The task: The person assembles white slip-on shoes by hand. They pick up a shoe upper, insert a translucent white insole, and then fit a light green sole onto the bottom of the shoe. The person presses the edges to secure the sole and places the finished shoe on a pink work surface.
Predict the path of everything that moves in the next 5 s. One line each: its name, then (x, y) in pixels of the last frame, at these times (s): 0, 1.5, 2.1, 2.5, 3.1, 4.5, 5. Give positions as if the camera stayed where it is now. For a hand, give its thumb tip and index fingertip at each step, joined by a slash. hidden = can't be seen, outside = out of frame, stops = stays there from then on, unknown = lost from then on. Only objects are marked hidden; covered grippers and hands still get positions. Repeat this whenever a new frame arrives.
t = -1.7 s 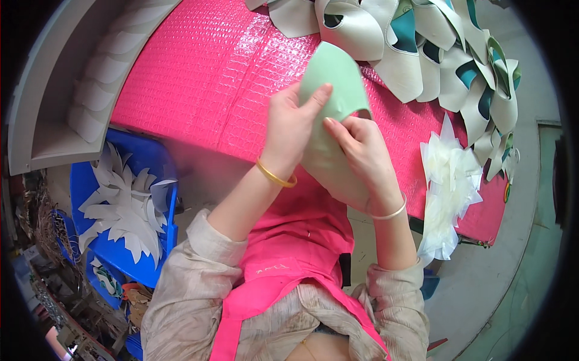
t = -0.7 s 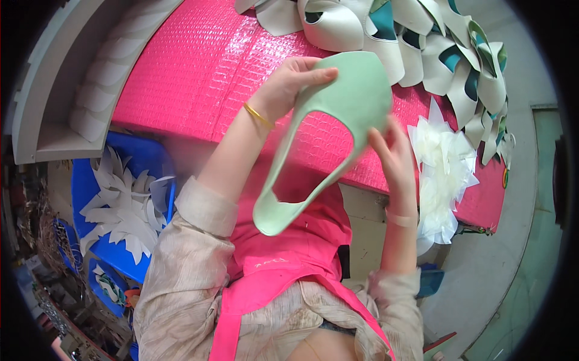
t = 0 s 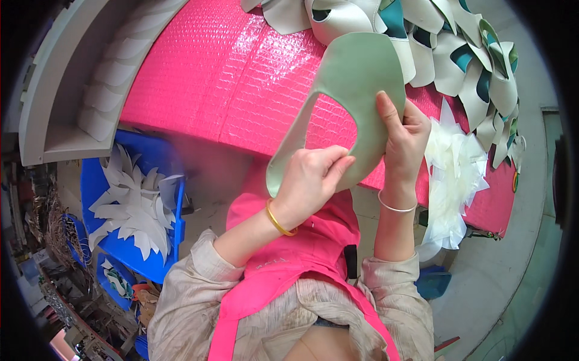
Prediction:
light green shoe upper: (357, 99) (303, 107) (307, 99) (313, 114) (275, 134) (497, 203) (497, 203)
white and green shoe upper with teal lining: (342, 20) (342, 20) (342, 20) (342, 20) (342, 20) (341, 22) (303, 20)
left hand: (348, 160)/(340, 159) (275, 88)/(287, 89) (269, 70)/(278, 71) (290, 96)/(299, 100) (236, 53)/(255, 62) outside outside
right hand: (382, 91)/(374, 101) (299, 112)/(310, 134) (295, 145)/(304, 148) (325, 142)/(328, 148) (320, 193)/(326, 194) outside outside

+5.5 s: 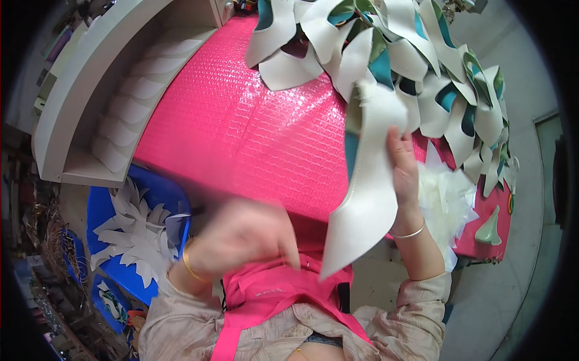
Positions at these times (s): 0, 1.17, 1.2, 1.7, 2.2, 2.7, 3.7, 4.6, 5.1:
white and green shoe upper with teal lining: (369, 180) (332, 171) stops
translucent white sheet: hidden hidden hidden hidden hidden hidden (460, 195) (514, 285) (438, 209)
left hand: (298, 233)/(317, 223) (308, 119)/(319, 104) (325, 122)/(338, 109) (415, 237)/(427, 231) (417, 235)/(422, 232) (428, 216)/(434, 207) (441, 218)/(456, 179) (448, 226)/(451, 202) (428, 200)/(429, 191)
right hand: (393, 127)/(380, 109) (450, 218)/(449, 211) (457, 220)/(456, 213) (463, 221)/(462, 217) (466, 214)/(466, 207) (450, 200)/(454, 194) (453, 202)/(454, 201) (515, 278)/(515, 276) (458, 228)/(452, 208)

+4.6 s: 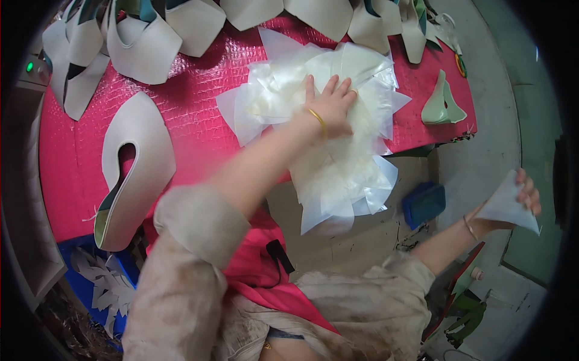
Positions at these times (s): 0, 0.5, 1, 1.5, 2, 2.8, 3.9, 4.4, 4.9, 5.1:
white and green shoe upper with teal lining: (138, 164) (138, 164) (130, 188) (142, 237) (140, 219) (145, 219) (92, 157) (90, 165) stops
translucent white sheet: (510, 204) (198, 163) (137, 153) (129, 218) (131, 196) (134, 194) (71, 137) (68, 141) stops
left hand: (361, 125)/(355, 89) (194, 148)/(188, 132) (129, 147)/(121, 138) (124, 213)/(125, 203) (118, 199)/(121, 205) (130, 216)/(126, 192) (48, 145)/(48, 136) (32, 118)/(30, 109) unknown
right hand: (509, 187)/(508, 185) (276, 179)/(265, 129) (151, 147)/(153, 134) (129, 200)/(126, 186) (143, 177)/(153, 174) (155, 223)/(136, 192) (84, 108)/(83, 97) (105, 121)/(99, 116) (34, 158)/(32, 135) unknown

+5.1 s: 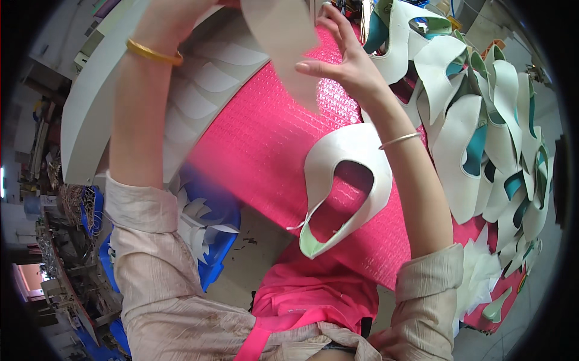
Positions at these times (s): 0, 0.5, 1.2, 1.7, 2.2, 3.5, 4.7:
white and green shoe upper with teal lining: (344, 180) (344, 180) (412, 183) (416, 171) (400, 226) (404, 180) (386, 174)
translucent white sheet: (355, 143) (355, 143) (418, 163) (419, 152) hidden (429, 151) (409, 143)
curved white stiffener piece: (285, 41) (450, 245) (467, 262) (470, 252) (485, 239) (426, 237) (401, 230)
left hand: outside (314, 259)/(326, 220) (420, 268)/(437, 275) (449, 260)/(447, 249) (526, 212)/(495, 243) (385, 265)/(395, 257) (364, 264)/(368, 248)
right hand: (305, 59)/(324, 16) (470, 241)/(466, 209) (459, 274)/(483, 250) (448, 271)/(490, 241) (447, 264)/(488, 241) (447, 217)/(453, 208) (436, 196)/(426, 188)

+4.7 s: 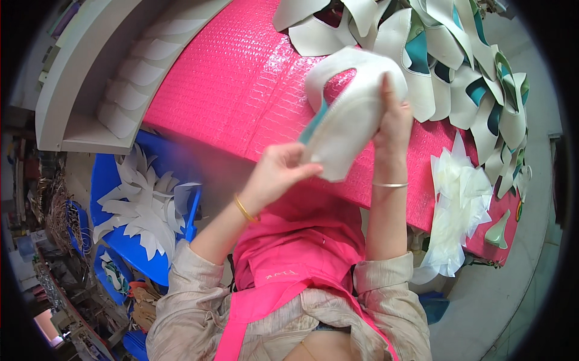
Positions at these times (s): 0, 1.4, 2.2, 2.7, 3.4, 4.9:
white and green shoe upper with teal lining: (333, 90) (328, 92) (327, 92) (313, 100) (307, 89) (366, 114)
translucent white sheet: (348, 57) hidden (308, 54) hidden hidden hidden
curved white stiffener piece: (351, 122) (340, 91) (362, 107) (328, 88) (303, 63) hidden
left hand: (321, 167)/(323, 152) (299, 72)/(322, 86) (364, 172)/(364, 164) (301, 129)/(300, 123) (271, 84)/(251, 71) (338, 147)/(363, 133)
right hand: (375, 76)/(366, 79) (336, 143)/(330, 146) (398, 100)/(367, 110) (313, 136)/(313, 121) (349, 108)/(389, 87) (414, 67)/(412, 87)

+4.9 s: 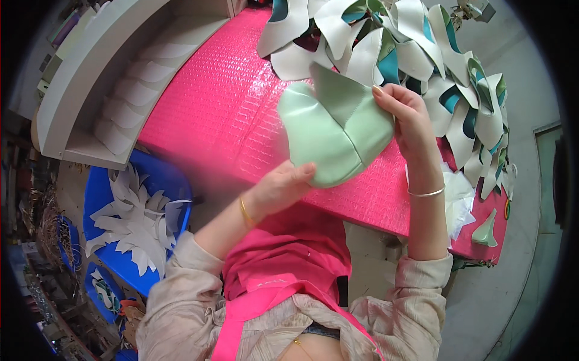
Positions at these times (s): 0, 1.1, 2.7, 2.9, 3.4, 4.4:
white and green shoe upper with teal lining: (335, 131) (300, 141) (303, 151) (295, 141) (293, 144) (294, 148)
left hand: (309, 160)/(334, 148) (284, 188)/(281, 168) (299, 185)/(303, 179) (304, 176)/(300, 173) (308, 167)/(297, 162) (318, 191)/(322, 174)
right hand: (376, 86)/(376, 104) (361, 133)/(371, 134) (343, 180)/(334, 176) (333, 165)/(329, 161) (324, 169)/(331, 155) (326, 160)/(325, 151)

